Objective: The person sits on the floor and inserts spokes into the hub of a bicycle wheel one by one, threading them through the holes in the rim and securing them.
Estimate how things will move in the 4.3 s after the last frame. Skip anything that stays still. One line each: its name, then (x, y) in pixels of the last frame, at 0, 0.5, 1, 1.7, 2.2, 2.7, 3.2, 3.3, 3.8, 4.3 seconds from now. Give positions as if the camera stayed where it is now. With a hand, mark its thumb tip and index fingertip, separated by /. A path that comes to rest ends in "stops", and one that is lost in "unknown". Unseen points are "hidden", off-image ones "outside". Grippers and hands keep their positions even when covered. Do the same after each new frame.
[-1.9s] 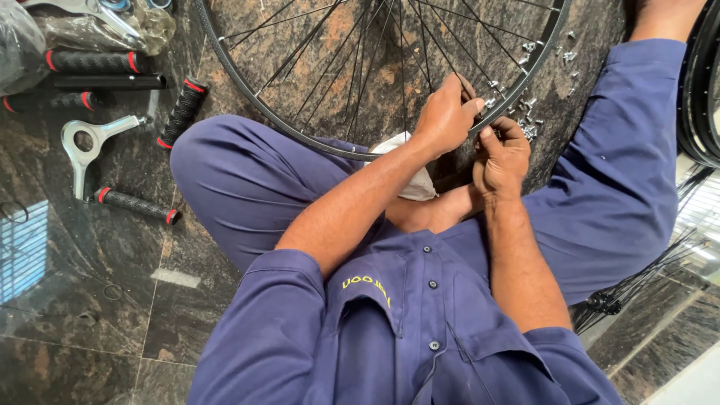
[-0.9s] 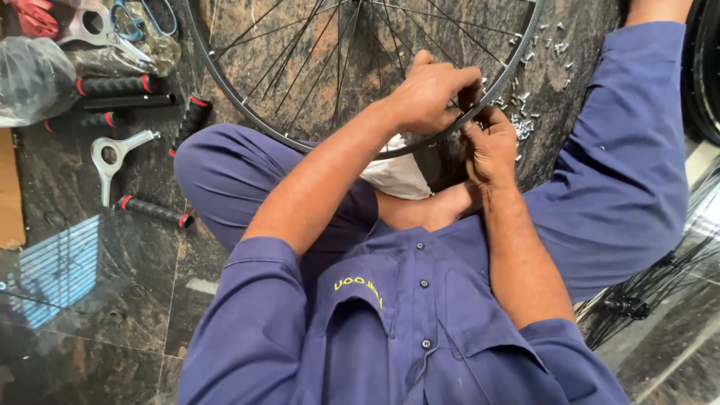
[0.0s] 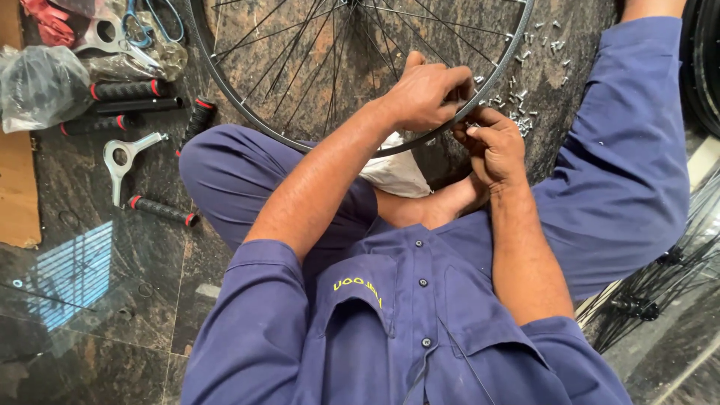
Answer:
bicycle wheel with black rim and spokes: (358, 28) (359, 28) (359, 26) (359, 31) (347, 30) (350, 36) (351, 35) (350, 30) (356, 18) outside
left hand: (451, 106)/(465, 93) (456, 104)/(468, 95) (452, 106)/(468, 94) (416, 95)/(406, 94) (442, 94)/(427, 86) (438, 97)/(428, 89) (441, 98)/(430, 87) (443, 99)/(432, 86) (450, 95)/(434, 79) (452, 91)/(453, 76)
right hand: (474, 130)/(465, 110) (466, 125)/(465, 111) (465, 126)/(464, 111) (476, 108)/(472, 97) (475, 120)/(477, 114) (448, 125)/(453, 117) (451, 117)/(456, 112) (451, 115)/(453, 110) (447, 118)/(450, 110) (478, 104)/(470, 110)

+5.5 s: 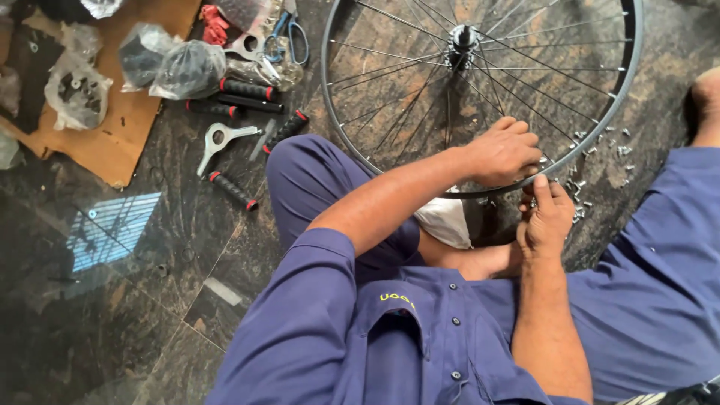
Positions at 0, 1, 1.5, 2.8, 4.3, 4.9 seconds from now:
bicycle wheel with black rim and spokes: (468, 54) (472, 54) (469, 56) (463, 61) (447, 77) (451, 67)
left hand: (528, 174)/(526, 167) (533, 172)/(532, 166) (459, 100)/(461, 88) (469, 122)/(459, 122) (495, 166)/(487, 159) (495, 167)/(487, 161)
right hand: (542, 176)/(532, 183) (545, 176)/(536, 182) (550, 172)/(540, 181) (544, 171)/(536, 180) (520, 200)/(521, 193) (515, 193)/(509, 193)

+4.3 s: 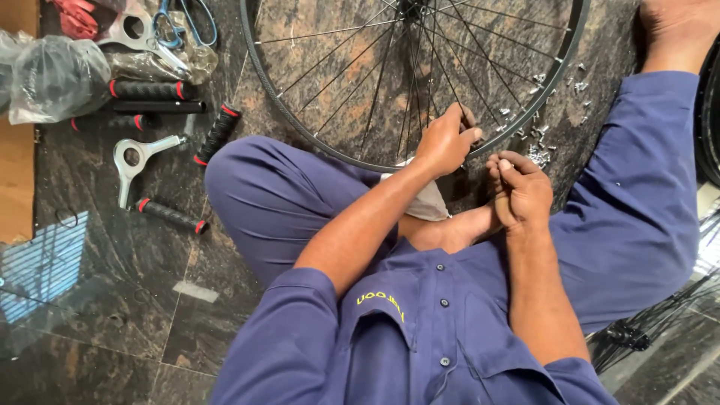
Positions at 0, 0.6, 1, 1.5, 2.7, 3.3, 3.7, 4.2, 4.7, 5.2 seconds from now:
bicycle wheel with black rim and spokes: (413, 34) (416, 21) (421, 7) (422, 15) (409, 49) (404, 33) (408, 19) (405, 18) (407, 18) (403, 37)
left hand: (476, 131)/(467, 124) (477, 132)/(467, 126) (480, 143)/(469, 132) (480, 142)/(470, 130) (476, 139)/(466, 132) (464, 145)/(472, 138) (474, 148)/(487, 135) stops
right hand: (504, 162)/(503, 154) (498, 156)/(491, 156) (494, 162)/(494, 159) (491, 161)/(498, 152) (477, 162)/(482, 156) (476, 156)/(474, 157) (474, 162)/(473, 161) (465, 167)/(471, 155) (468, 169)/(473, 157) (476, 170)/(473, 155)

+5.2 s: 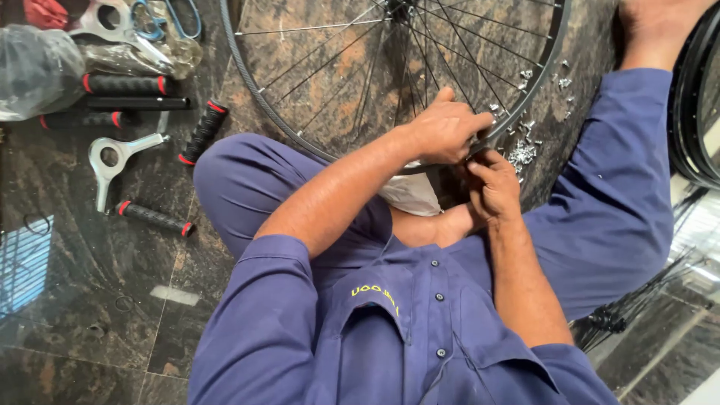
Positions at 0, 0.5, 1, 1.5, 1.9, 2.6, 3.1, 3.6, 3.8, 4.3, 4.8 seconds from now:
bicycle wheel with black rim and spokes: (398, 32) (398, 28) (408, 29) (415, 32) (415, 33) (415, 26) (418, 24) outside outside outside outside
left hand: (470, 143)/(482, 131) (471, 134)/(481, 126) (435, 98)/(427, 83) (464, 129)/(454, 121) (483, 130)/(476, 121) (488, 131)/(478, 122) (488, 131)/(479, 124) (495, 137)/(483, 118) (500, 140)/(481, 122) (496, 144)/(496, 140) (497, 141)/(495, 134)
right hand: (472, 164)/(468, 150) (469, 157)/(470, 149) (480, 143)/(480, 135) (508, 129)/(515, 121) (492, 168)/(495, 159) (493, 156)/(509, 154) (492, 156)/(509, 154) (487, 156)/(489, 146) (492, 157)/(492, 147) (502, 150)/(497, 143) (501, 147)/(497, 139)

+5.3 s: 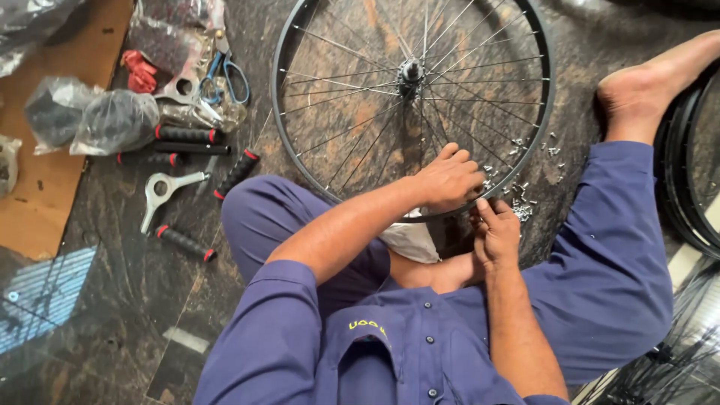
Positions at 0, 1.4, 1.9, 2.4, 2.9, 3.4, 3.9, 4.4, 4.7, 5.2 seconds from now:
bicycle wheel with black rim and spokes: (411, 83) (407, 84) (409, 83) (400, 88) (399, 93) (392, 105) (375, 109) (373, 120) stops
left hand: (473, 196)/(471, 192) (443, 139)/(435, 125) (430, 124)/(419, 118) (416, 169)/(399, 161) (419, 172)/(402, 169) (446, 190)/(434, 183) (449, 176)/(440, 171) (446, 179)/(438, 176) stops
right hand: (481, 201)/(480, 198) (487, 192)/(484, 193) (490, 189)/(488, 189) (491, 182)/(489, 181) (487, 185)/(485, 181) (488, 199)/(487, 188) (465, 207)/(467, 205) (465, 206)/(470, 204) (459, 204)/(464, 199) (455, 199)/(459, 196)

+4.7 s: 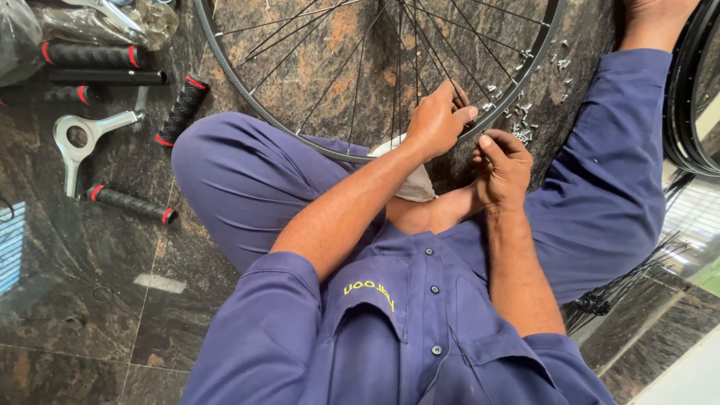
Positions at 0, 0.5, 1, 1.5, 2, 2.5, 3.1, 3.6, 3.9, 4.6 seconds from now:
bicycle wheel with black rim and spokes: (380, 28) (381, 32) (381, 32) (388, 14) outside outside outside outside outside outside
left hand: (473, 111)/(461, 106) (475, 111)/(463, 106) (474, 111)/(462, 106) (475, 113)/(475, 105) (471, 125)/(474, 118) (481, 125)/(473, 121) (477, 122)/(472, 115) (469, 120)/(483, 110) (467, 121)/(493, 106) (481, 119)/(496, 106)
right hand: (484, 140)/(489, 133) (480, 133)/(482, 128) (477, 135)/(483, 127) (481, 127)/(489, 118) (481, 130)/(491, 120) (480, 135)/(490, 123) (485, 143)/(486, 124) (487, 130)/(485, 124) (483, 124)/(477, 130) (485, 130)/(481, 122)

